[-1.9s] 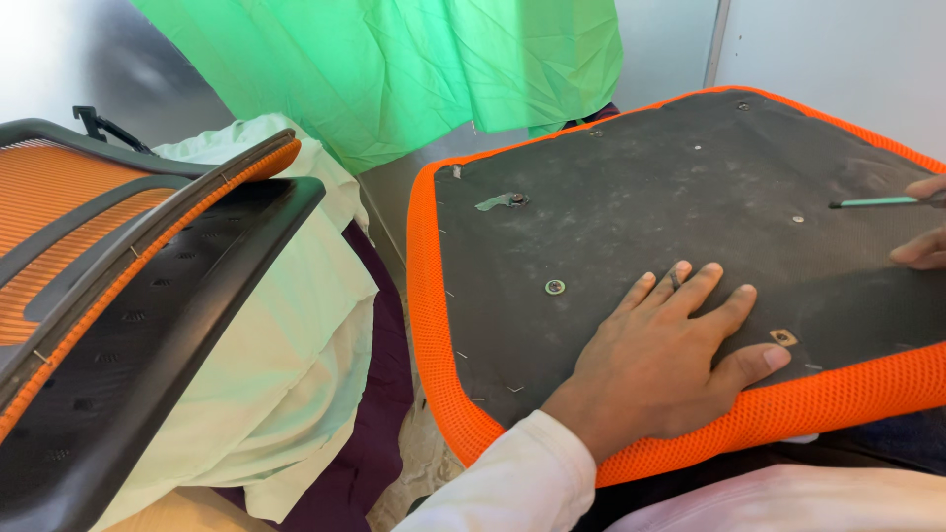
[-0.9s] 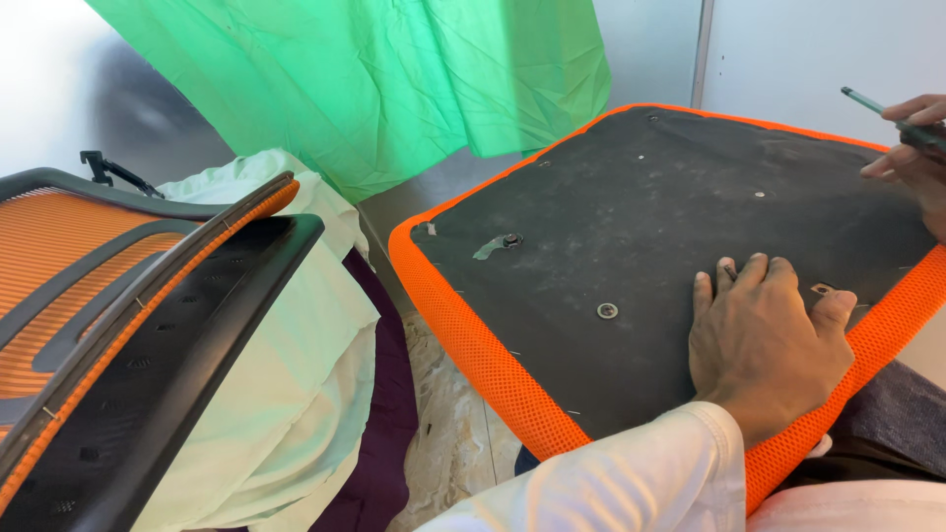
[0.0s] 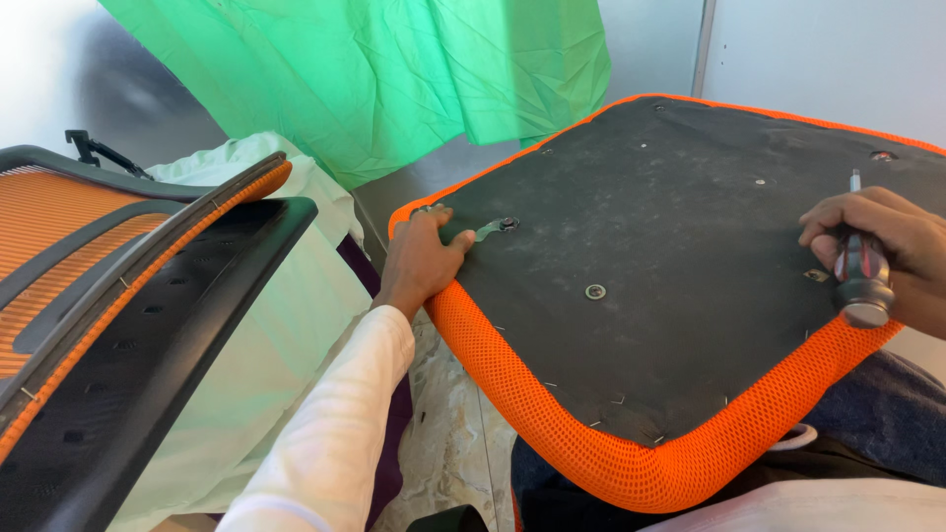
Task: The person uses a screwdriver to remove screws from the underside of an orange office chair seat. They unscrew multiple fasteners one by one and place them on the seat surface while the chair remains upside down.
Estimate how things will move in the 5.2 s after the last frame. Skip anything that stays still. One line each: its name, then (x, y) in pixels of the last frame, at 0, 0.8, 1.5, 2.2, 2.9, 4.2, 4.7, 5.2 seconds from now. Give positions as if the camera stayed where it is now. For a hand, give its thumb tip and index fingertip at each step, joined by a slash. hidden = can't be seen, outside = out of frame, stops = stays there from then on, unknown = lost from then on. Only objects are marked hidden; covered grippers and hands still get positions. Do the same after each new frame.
orange chair seat with black underside: (673, 259) (699, 254) (695, 270) (686, 271) (692, 277) stops
red and black screwdriver: (860, 254) (910, 153) (888, 139) (855, 142) (864, 165) (851, 163) (852, 170) (856, 190)
left hand: (470, 234)/(446, 210) (487, 307)/(473, 287) (655, 441)/(609, 419) (665, 348)/(685, 318) (777, 308)/(751, 271) (767, 305)/(752, 282) (770, 303)/(754, 282) (785, 310)/(772, 283)
right hand: (812, 251)/(812, 240) (875, 132)/(883, 145) (830, 138)/(831, 145) (844, 118)/(824, 145) (845, 155)/(812, 197) (809, 185)/(802, 192) (810, 185)/(805, 191) (820, 196)/(821, 202)

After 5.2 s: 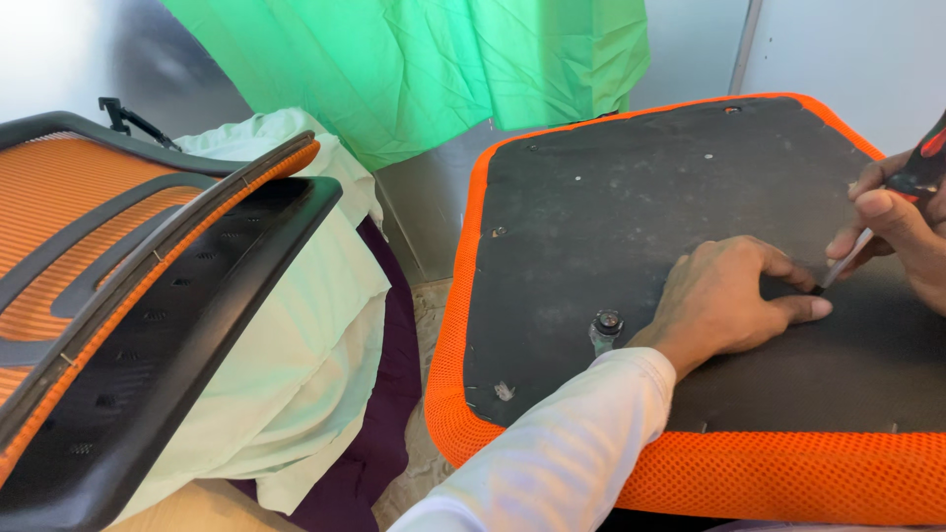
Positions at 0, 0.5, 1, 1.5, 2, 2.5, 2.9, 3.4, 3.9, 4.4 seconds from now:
red and black screwdriver: (905, 192) (886, 188) (893, 169) (872, 165) (811, 189) (828, 170) (842, 162) (840, 164) (848, 167) (848, 169)
left hand: (825, 317)/(811, 288) (829, 316)/(813, 297) (827, 311)/(810, 291) (830, 313)/(818, 296) (849, 329)/(826, 304) (848, 330)/(816, 308) (840, 324)/(809, 303) (839, 328)/(809, 310) (832, 327)/(803, 313) (829, 327)/(800, 313)
right hand: (864, 197)/(863, 204) (842, 215)/(839, 209) (848, 197)/(844, 199) (834, 195)/(824, 201) (795, 200)/(789, 221) (816, 180)/(795, 206) (837, 167)/(809, 199) (829, 170)/(805, 204) (839, 168)/(813, 207) (843, 173)/(816, 208)

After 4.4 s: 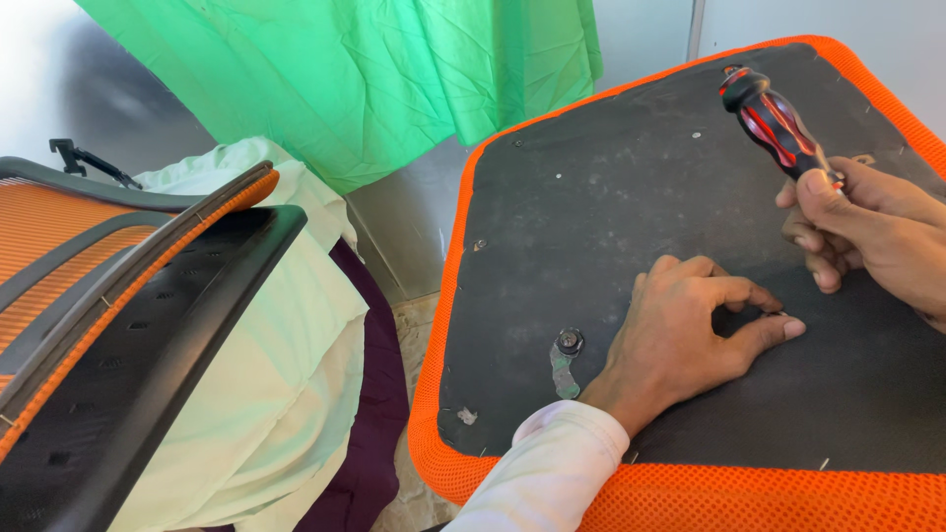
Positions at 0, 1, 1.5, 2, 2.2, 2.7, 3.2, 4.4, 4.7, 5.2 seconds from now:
red and black screwdriver: (813, 170) (813, 171) (797, 164) (824, 166) (827, 163) (809, 162) (804, 169) (774, 181) (770, 177) (786, 183)
small screw with metal washer: (776, 313) (772, 311) (773, 317) (775, 322) (777, 320) (779, 320) hidden (766, 320) (771, 320) (759, 327)
left hand: (799, 336)/(771, 322) (787, 336)/(766, 313) (787, 326)/(762, 309) (779, 340)/(760, 315) (780, 339)/(758, 314) (779, 334)/(771, 305) (782, 320)/(761, 304) (767, 309)/(764, 286) (787, 310)/(762, 311) (775, 322)/(766, 311)
right hand: (807, 175)/(786, 209) (820, 160)/(791, 207) (784, 188)/(756, 204) (810, 187)/(775, 190) (810, 179)/(776, 187) (790, 181)/(765, 190) (770, 211)/(753, 197) (762, 244)/(727, 174) (775, 236)/(743, 164) (779, 191)/(756, 184)

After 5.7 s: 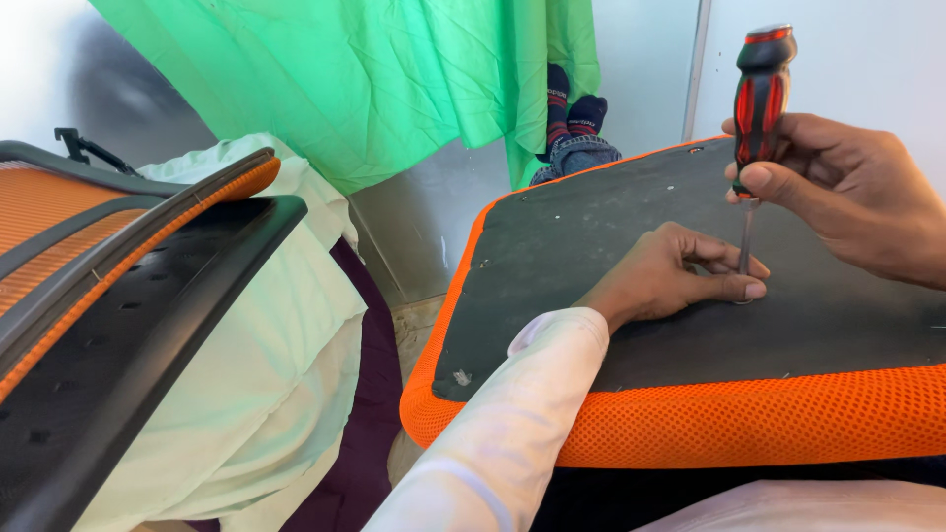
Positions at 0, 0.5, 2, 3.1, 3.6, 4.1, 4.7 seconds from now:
red and black screwdriver: (754, 160) (758, 163) (773, 159) (764, 160) stops
right hand: (747, 177)/(732, 152) (756, 201)/(743, 140) (792, 158)/(754, 130) (778, 185)/(750, 132) (772, 191)/(746, 122) (772, 179)/(746, 146) (779, 165)/(735, 168)

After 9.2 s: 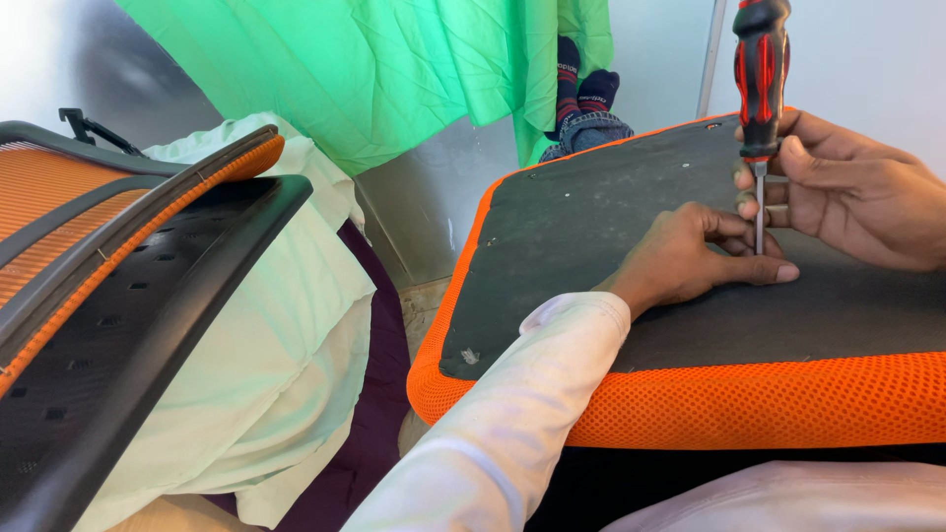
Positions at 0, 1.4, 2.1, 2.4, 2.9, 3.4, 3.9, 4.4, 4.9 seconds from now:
left hand: (788, 281)/(769, 267) (786, 283)/(769, 263) (785, 283)/(770, 265) (787, 282)/(768, 267) (770, 267)/(773, 248) (778, 272)/(769, 251) (779, 274)/(755, 262) stops
right hand: (783, 139)/(745, 145) (782, 148)/(742, 144) (805, 119)/(749, 147) (789, 138)/(750, 143) (801, 123)/(742, 145) (795, 138)/(739, 147) (804, 125)/(751, 144) (791, 140)/(748, 148) (803, 134)/(750, 142)

